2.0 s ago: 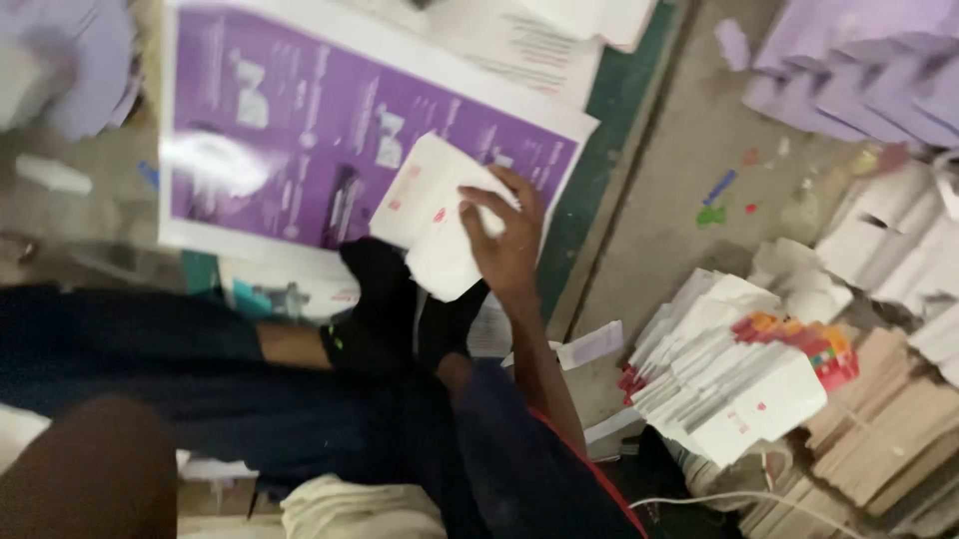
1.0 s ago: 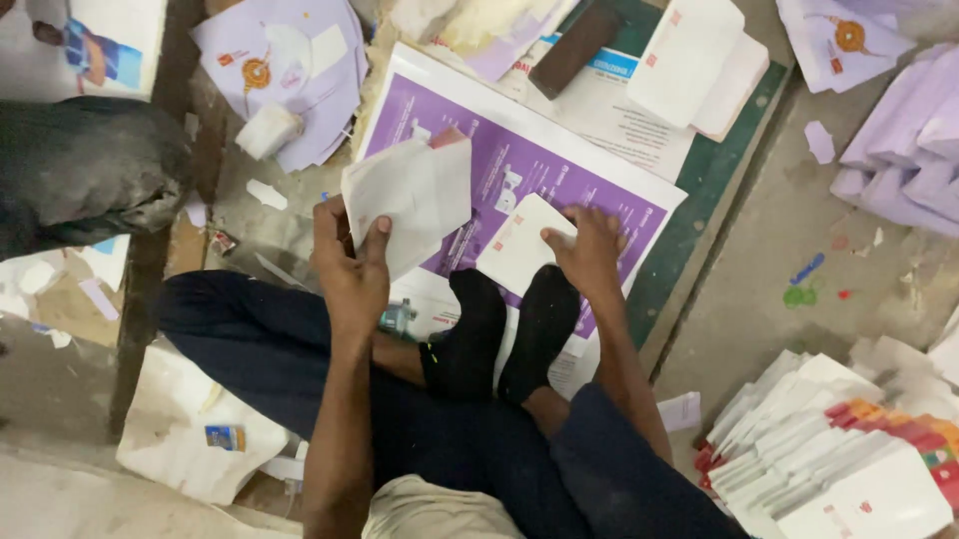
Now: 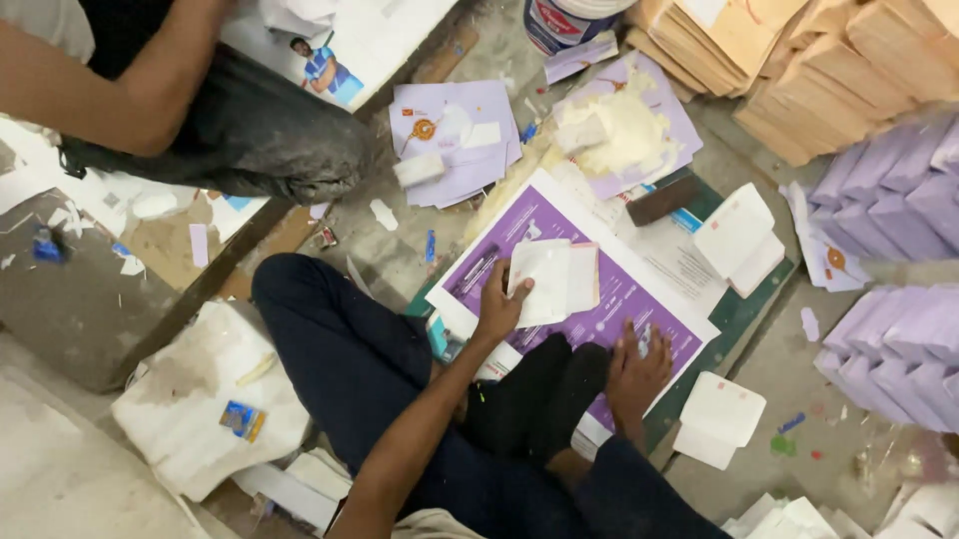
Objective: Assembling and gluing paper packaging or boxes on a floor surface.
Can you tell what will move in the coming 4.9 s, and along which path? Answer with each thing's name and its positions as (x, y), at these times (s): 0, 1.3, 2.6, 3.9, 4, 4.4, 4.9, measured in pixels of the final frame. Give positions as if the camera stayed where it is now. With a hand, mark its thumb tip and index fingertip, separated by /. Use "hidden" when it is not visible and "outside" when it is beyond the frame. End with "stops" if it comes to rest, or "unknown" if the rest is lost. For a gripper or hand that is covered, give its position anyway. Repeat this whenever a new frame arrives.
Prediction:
stack of white envelope blanks with pink flaps: (553, 280) (629, 354) (618, 276) (574, 291) (576, 303) (626, 299) (629, 302)
dark brown block: (662, 199) (662, 199) (662, 199) (662, 199) (662, 199) (662, 199) (706, 215)
left hand: (534, 276)/(524, 261) (583, 325)/(602, 311) (579, 316)/(592, 295) (603, 270)/(604, 266) (589, 257)/(593, 259) (637, 228)/(622, 241) (716, 225)/(723, 205)
right hand: (620, 336)/(629, 313) (618, 357)/(631, 345) (640, 304)/(661, 261) unknown

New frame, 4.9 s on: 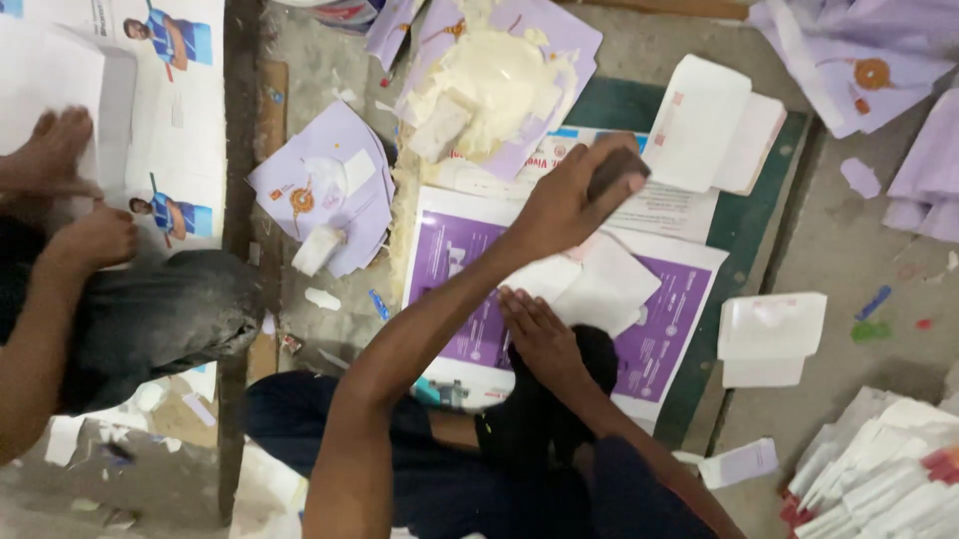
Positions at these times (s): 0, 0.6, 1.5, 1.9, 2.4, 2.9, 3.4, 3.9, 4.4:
stack of white envelope blanks with pink flaps: (592, 283) (595, 280) (597, 297) (596, 279) (585, 338) (581, 342) (557, 319) (565, 314) (543, 262)
dark brown block: (614, 174) (556, 217) (565, 226) (585, 156) stops
left hand: (624, 193)/(625, 158) (572, 237)/(575, 213) (580, 238)/(594, 221) (482, 279)/(484, 253) (550, 354)/(541, 333) (534, 344)/(534, 320) (524, 304)/(512, 297) (527, 312)/(521, 300) (515, 307)/(516, 299)
right hand: (517, 333)/(502, 306) (523, 325)/(518, 308) (552, 329)/(552, 318) (505, 310)/(499, 265) (601, 338)/(595, 318) (578, 358)/(593, 323) (551, 320)/(562, 302) (567, 305)/(565, 292) (548, 307)/(551, 263)

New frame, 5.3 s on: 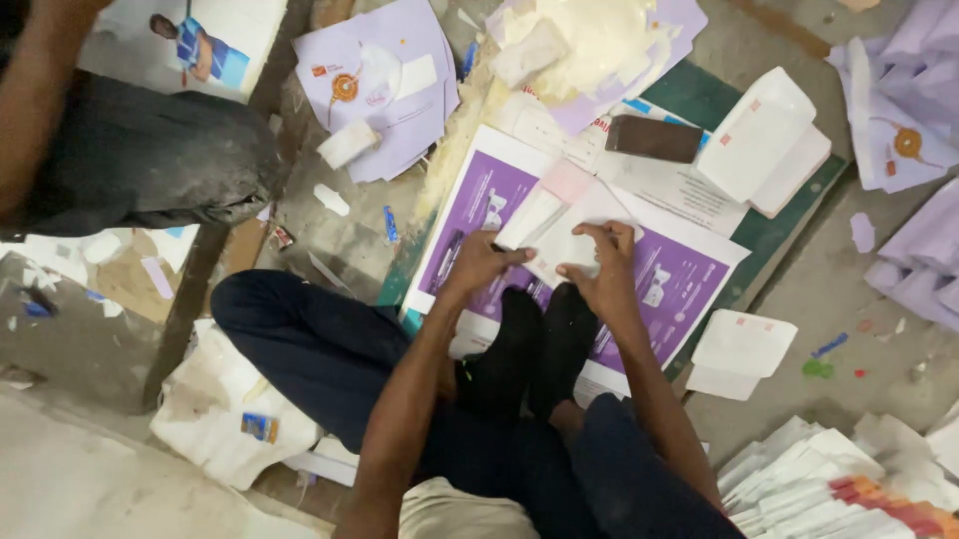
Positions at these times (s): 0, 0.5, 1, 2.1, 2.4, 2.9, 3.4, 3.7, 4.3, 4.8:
stack of white envelope blanks with pink flaps: (569, 223) (571, 228) (554, 220) (508, 217) (513, 210) (505, 213) (509, 209) (535, 220) stops
glue-covered sponge: (527, 52) (527, 52) (527, 52) (527, 52) (527, 52) (527, 52) (527, 52) (517, 46) (495, 71) (476, 29)
left hand: (528, 265)/(523, 251) (519, 247)/(514, 260) (528, 254)/(512, 267) (465, 242)/(467, 270) (463, 245)/(460, 264) (526, 258)/(525, 265) (537, 254)/(533, 261) (523, 85)/(525, 51) (495, 69)/(492, 41) (486, 60)/(478, 28)
right hand: (560, 276)/(577, 238) (507, 283)/(512, 207) (533, 268)/(539, 244) (502, 271)/(508, 241) (498, 273)/(504, 245) (534, 262)/(523, 217) (536, 256)/(525, 212) (512, 274)/(529, 215) stops

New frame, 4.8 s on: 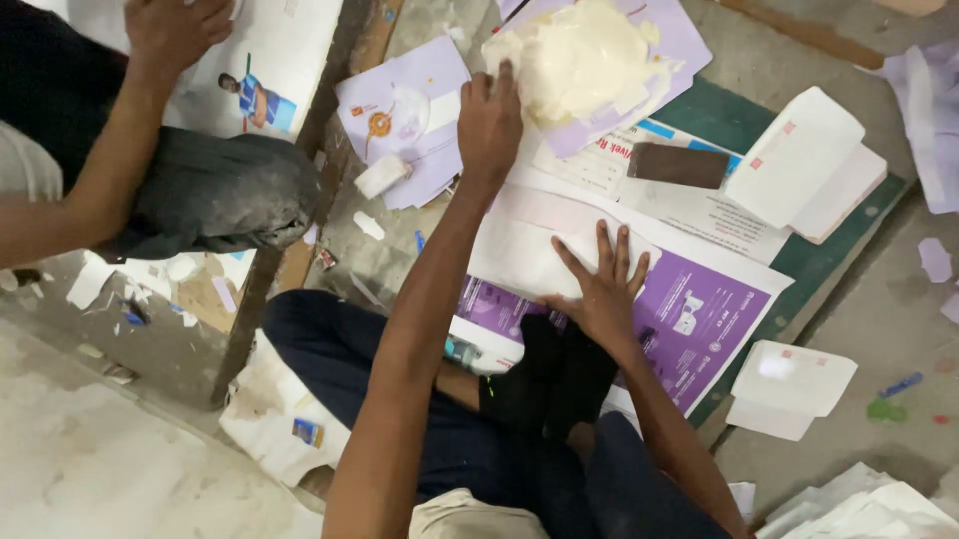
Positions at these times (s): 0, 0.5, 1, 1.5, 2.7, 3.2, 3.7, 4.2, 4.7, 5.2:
stack of white envelope blanks with pink flaps: (557, 243) (540, 233) (544, 235) (523, 233) (529, 226) (537, 235) (533, 225) (527, 231) (544, 240) (533, 243)
glue-covered sponge: (502, 63) (526, 242) (460, 236) (522, 259) (445, 232) (459, 231) (438, 244) (440, 224) (515, 96) (524, 98)
left hand: (509, 95)/(500, 66) (529, 266)/(518, 248) (499, 273)/(500, 248) (534, 297)/(540, 258) (456, 270)/(456, 231) (464, 271)/(468, 230) (451, 279)/(454, 246) (455, 261)/(456, 223) (510, 136)/(513, 102) outside
right hand: (541, 305)/(556, 245) (543, 299)/(563, 224) (539, 304)/(564, 223) (542, 305)/(560, 219) (541, 305)/(576, 212) (539, 308)/(576, 213) (539, 304)/(577, 209) (537, 304)/(575, 209) (539, 302)/(572, 210) (569, 253)/(590, 209)

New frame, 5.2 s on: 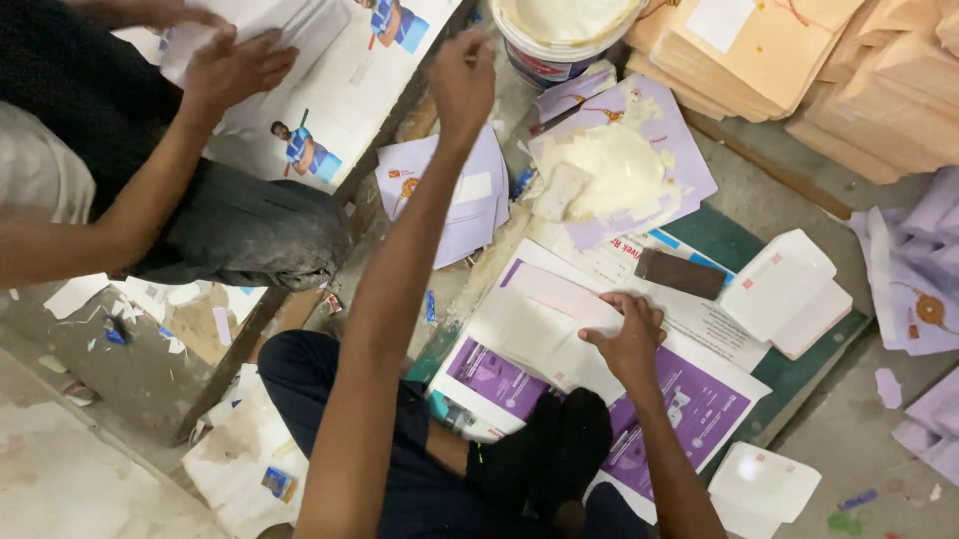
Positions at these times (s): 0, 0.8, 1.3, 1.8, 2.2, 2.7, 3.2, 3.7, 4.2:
stack of white envelope blanks with pink flaps: (547, 322) (542, 328) (545, 329) (552, 334) (555, 334) (550, 334) (553, 335) (553, 333) (637, 369)
red bucket lid: hidden hidden outside outside outside (594, 49) hidden hidden hidden
left hand: (492, 45)/(489, 39) outside outside outside (557, 34)/(568, 26) (600, 69)/(582, 43) (540, 77)/(544, 74) (519, 383)/(502, 348) (528, 354)/(518, 363)
right hand: (579, 337)/(604, 300) (575, 342)/(599, 309) (579, 340)/(602, 303) (583, 341)/(606, 306) (583, 342)/(609, 309) (590, 336)/(606, 326) (594, 341)/(615, 311) (592, 333)/(609, 304) (657, 365)/(689, 337)

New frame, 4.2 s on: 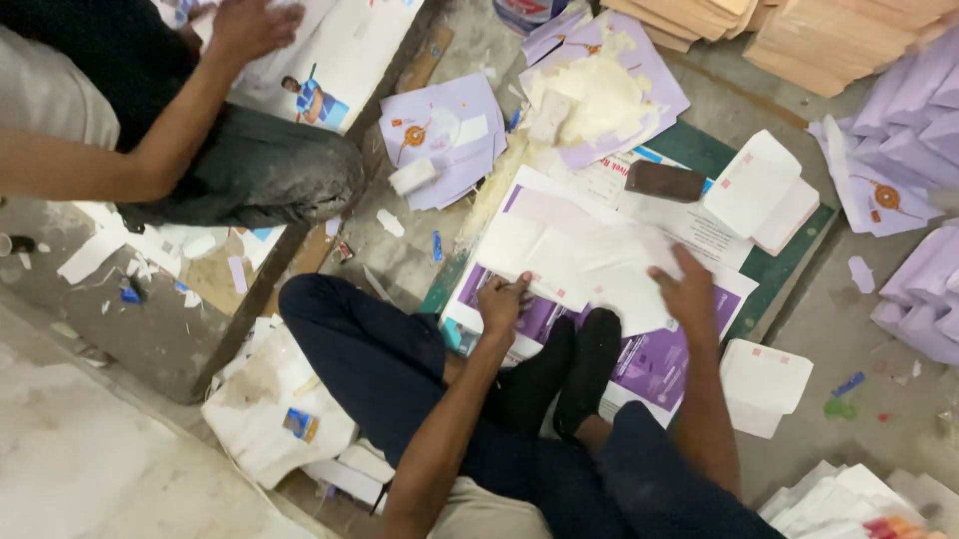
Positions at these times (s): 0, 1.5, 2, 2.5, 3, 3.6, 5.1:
stack of white envelope blanks with pink flaps: (629, 274) (726, 323) stops
envelope blank with red and orange print: (532, 255) (579, 267) (619, 284) (593, 273) stops
left hand: (529, 274)/(520, 286) (519, 295)/(517, 282) (593, 275)/(599, 281) (555, 246)/(559, 246) (539, 274)/(534, 265) (539, 266)/(534, 261) (548, 268)/(541, 263)
right hand: (648, 269)/(674, 244) (640, 274)/(640, 237) (618, 284)/(627, 269) stops

